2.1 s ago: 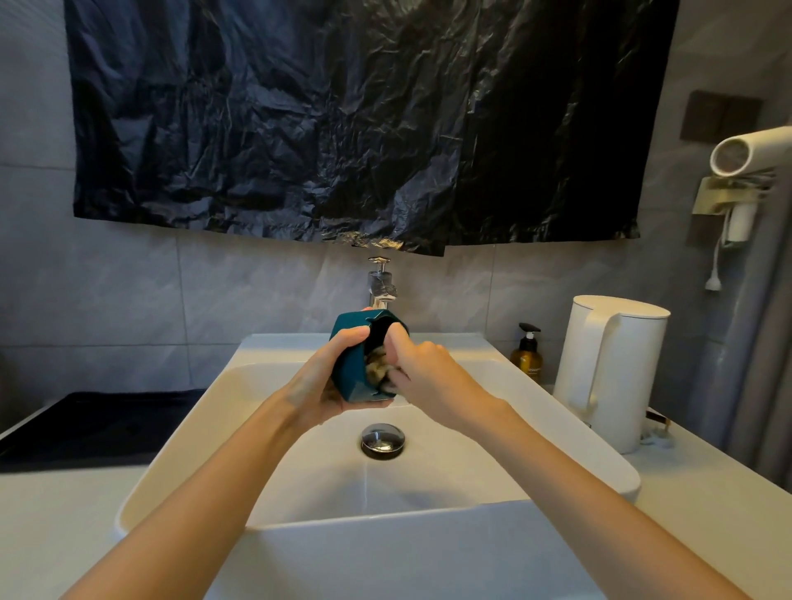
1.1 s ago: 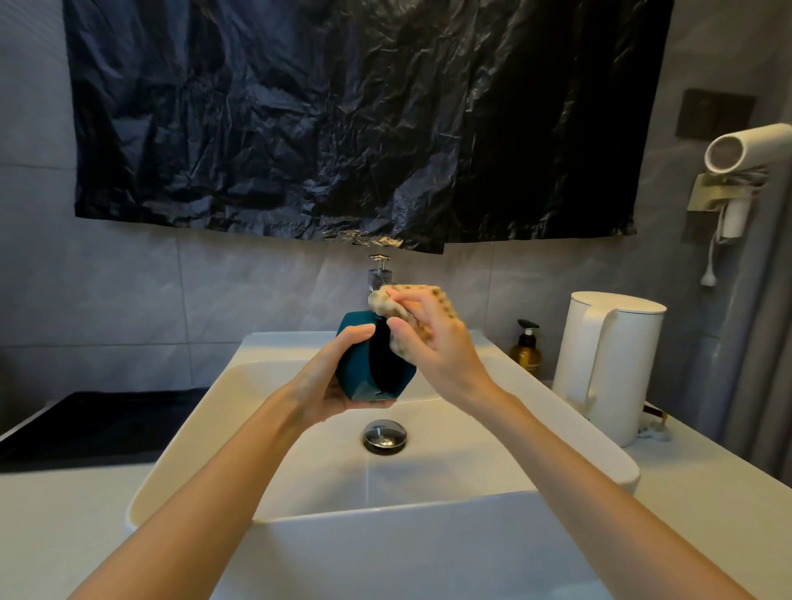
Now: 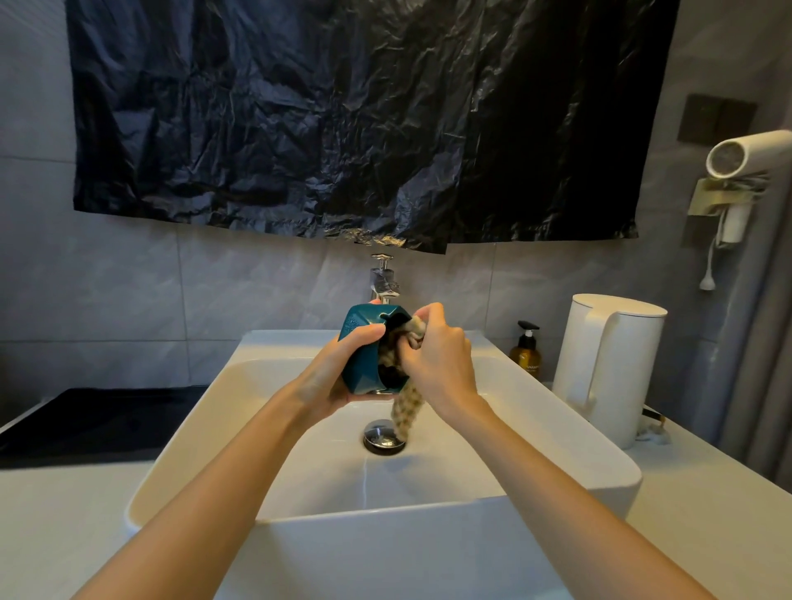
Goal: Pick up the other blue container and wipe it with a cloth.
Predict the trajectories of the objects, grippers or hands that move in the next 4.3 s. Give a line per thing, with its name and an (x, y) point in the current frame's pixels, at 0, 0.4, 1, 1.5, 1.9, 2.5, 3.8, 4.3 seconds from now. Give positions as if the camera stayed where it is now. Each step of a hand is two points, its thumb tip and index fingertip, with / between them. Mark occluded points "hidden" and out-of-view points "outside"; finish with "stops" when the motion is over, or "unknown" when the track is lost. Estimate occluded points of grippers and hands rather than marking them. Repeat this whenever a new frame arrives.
teal faceted ceramic container: (374, 350) (380, 353) (389, 344) (393, 362) (387, 370) (390, 377) (402, 378) (405, 392)
checkered cloth: (407, 377) (422, 379) (429, 386) (414, 350) (417, 378) (423, 377) (422, 366) (410, 365)
left hand: (394, 334)/(395, 328) (396, 334)/(400, 333) (410, 345)/(384, 310) (392, 356)/(384, 321) (379, 350)/(377, 330) (381, 354)/(384, 347) (394, 352)/(398, 332) (398, 362)/(401, 345)
right hand: (402, 331)/(415, 320) (406, 336)/(422, 312) (418, 336)/(432, 328) (411, 337)/(412, 319) (416, 359)/(413, 345) (415, 358)/(417, 336) (421, 348)/(417, 332) (403, 354)/(395, 337)

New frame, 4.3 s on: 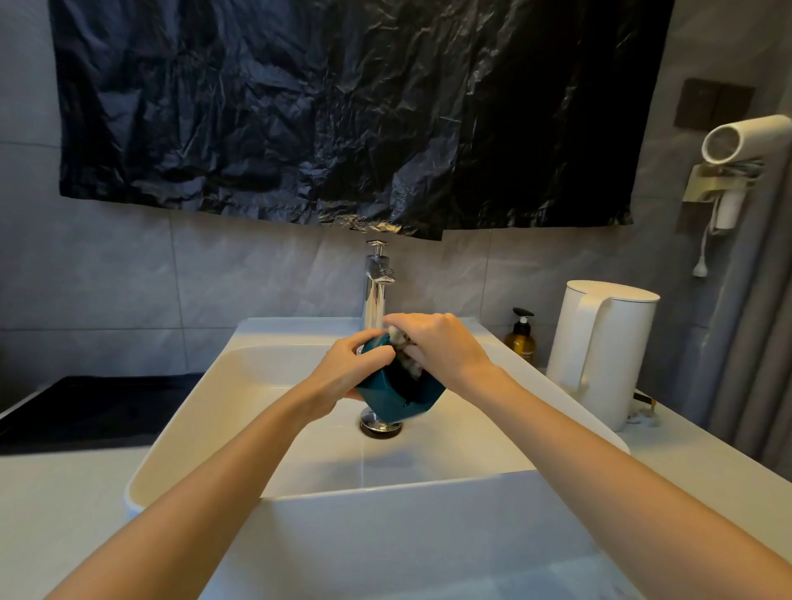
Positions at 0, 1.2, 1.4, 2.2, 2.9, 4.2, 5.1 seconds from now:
teal faceted ceramic container: (400, 376) (397, 364) (405, 382) (411, 339) (425, 311) (398, 371) (403, 347)
checkered cloth: (405, 350) (419, 352) (401, 354) (436, 370) (453, 329) (389, 331) (392, 296)
left hand: (393, 347)/(396, 331) (390, 346)/(393, 324) (396, 358)/(401, 342) (409, 339)/(385, 284) (408, 298)/(422, 304) (403, 348)/(403, 337) (407, 360)/(408, 334)
right hand: (397, 339)/(390, 322) (421, 331)/(414, 318) (402, 349)/(388, 333) (442, 335)/(438, 331) (439, 328)/(467, 284) (408, 329)/(389, 320) (421, 295)/(398, 287)

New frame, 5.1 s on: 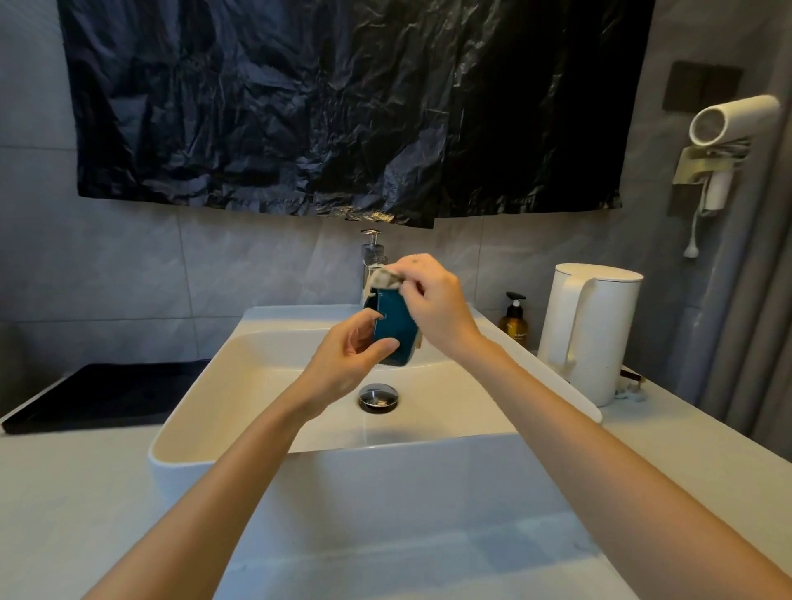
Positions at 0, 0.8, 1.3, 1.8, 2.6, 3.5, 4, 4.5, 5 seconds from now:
teal faceted ceramic container: (392, 325) (402, 314) (386, 333) (378, 357) (385, 336) (387, 331) (391, 338) (390, 339) (353, 313)
checkered cloth: (382, 280) (418, 269) (402, 292) (359, 327) (372, 282) (404, 286) (376, 286) (422, 314) (413, 331)
left hand: (395, 336)/(396, 313) (393, 293)/(405, 291) (385, 310)/(394, 306) (381, 335)/(388, 328) (386, 343)/(393, 325) (377, 297)/(389, 300) (389, 327)/(397, 324) (376, 332)/(394, 323) (328, 302)/(341, 293)
right hand: (408, 277)/(388, 271) (391, 282)/(407, 267) (400, 302)/(374, 295) (372, 317)/(355, 312) (382, 281)/(366, 281) (375, 306)/(391, 276) (389, 277)/(372, 279) (395, 284)/(383, 298) (414, 300)/(407, 293)

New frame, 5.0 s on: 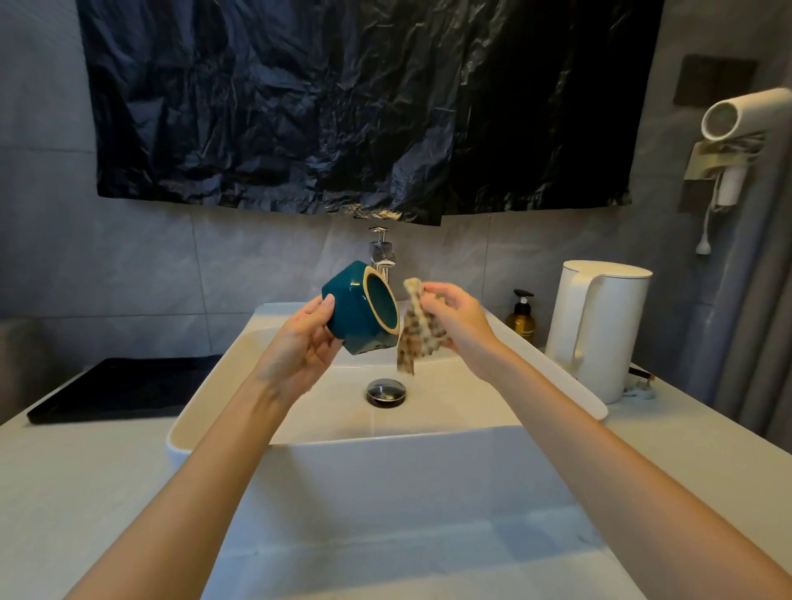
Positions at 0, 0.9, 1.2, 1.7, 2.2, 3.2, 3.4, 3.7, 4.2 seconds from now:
teal faceted ceramic container: (361, 308) (358, 341) (353, 331) (355, 333) (362, 332) (334, 315) (335, 320) (352, 321) (353, 319)
checkered cloth: (420, 327) (365, 315) (356, 334) (369, 327) (388, 298) (379, 347) (361, 334) (377, 308) (396, 327)
left hand: (337, 298)/(350, 289) (344, 310)/(357, 309) (339, 308)/(353, 310) (337, 307)/(351, 308) (334, 307)/(347, 306) (306, 301)/(324, 296) (310, 302)/(334, 298) (322, 302)/(341, 297) (326, 301)/(341, 297)
right hand: (421, 295)/(414, 289) (357, 314)/(347, 308) (363, 335)/(349, 331) (369, 322)/(356, 312) (387, 282)/(372, 272) (377, 321)/(370, 307) (356, 324)/(342, 305) (373, 294)/(366, 286) (384, 314)/(377, 302)

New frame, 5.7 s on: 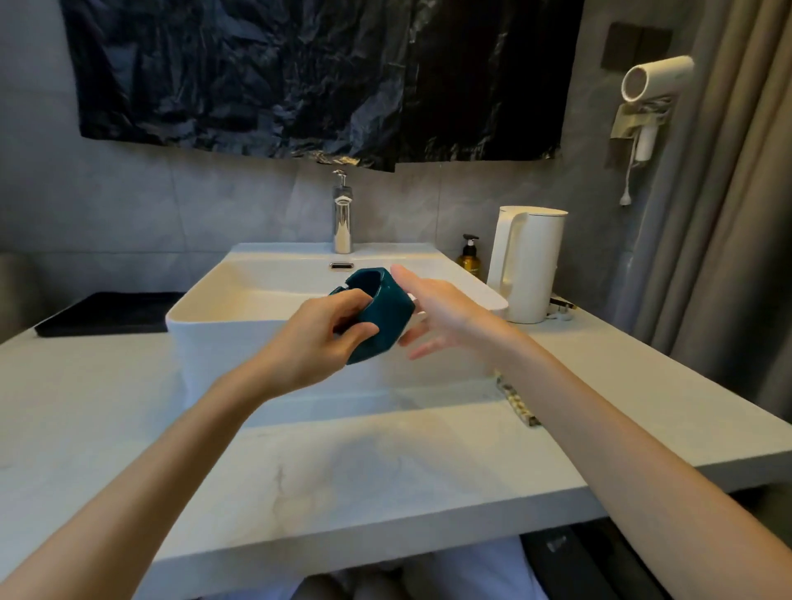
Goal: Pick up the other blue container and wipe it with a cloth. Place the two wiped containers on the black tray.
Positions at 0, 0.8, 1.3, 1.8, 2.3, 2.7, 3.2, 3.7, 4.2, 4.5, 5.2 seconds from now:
teal faceted ceramic container: (374, 313) (291, 438) (297, 438) (289, 436) (291, 432) (290, 431) (234, 406) (20, 345) (31, 299) (85, 296) (110, 296)
left hand: (372, 321)/(366, 323) (284, 458)/(300, 442) (288, 462)/(306, 432) (257, 422)/(259, 411) (254, 433)/(248, 426) (270, 434)/(251, 430) (198, 420)/(185, 404) outside outside (7, 295)/(39, 286) (64, 299)/(80, 289)
right hand: (390, 262)/(383, 294) (310, 411)/(329, 417) (320, 415)/(328, 423) (313, 410)/(314, 412) (309, 414)/(323, 410) (321, 418)/(322, 412) (271, 396)/(269, 389) (72, 346)/(82, 341) (62, 299)/(79, 298) (101, 288)/(121, 287) (129, 296)/(150, 295)

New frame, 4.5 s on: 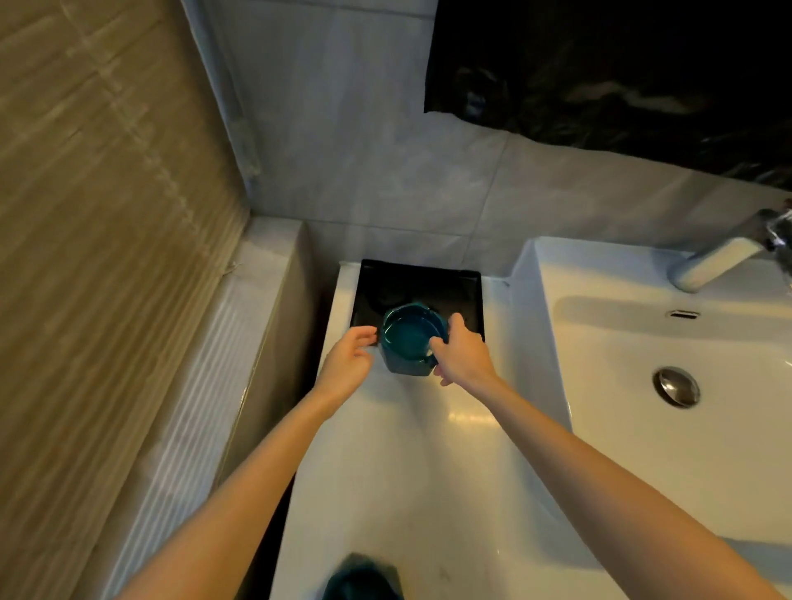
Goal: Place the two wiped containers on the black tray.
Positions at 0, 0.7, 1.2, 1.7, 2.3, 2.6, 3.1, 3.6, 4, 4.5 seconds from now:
teal faceted ceramic container: (412, 338) (392, 286) stops
teal faceted ceramic container: (363, 581) (363, 581) (363, 581) (363, 581) outside (388, 541) (445, 343) (446, 305) (448, 292) (448, 292)
left hand: (365, 357)/(375, 329) (364, 302)/(364, 275) (360, 291)/(350, 265) (319, 503)/(312, 458) outside/(334, 565) (363, 535)/(363, 498) (416, 347)/(414, 323) (426, 336)/(419, 304) (432, 318)/(424, 290) (390, 298)/(389, 286)
right hand: (431, 337)/(440, 324) (409, 286)/(419, 274) (414, 293)/(413, 293) (384, 527)/(384, 507) (394, 597)/(393, 568) (425, 545)/(424, 515) (464, 362)/(473, 341) (466, 309)/(472, 306) (467, 284)/(476, 280) (444, 307)/(447, 302)

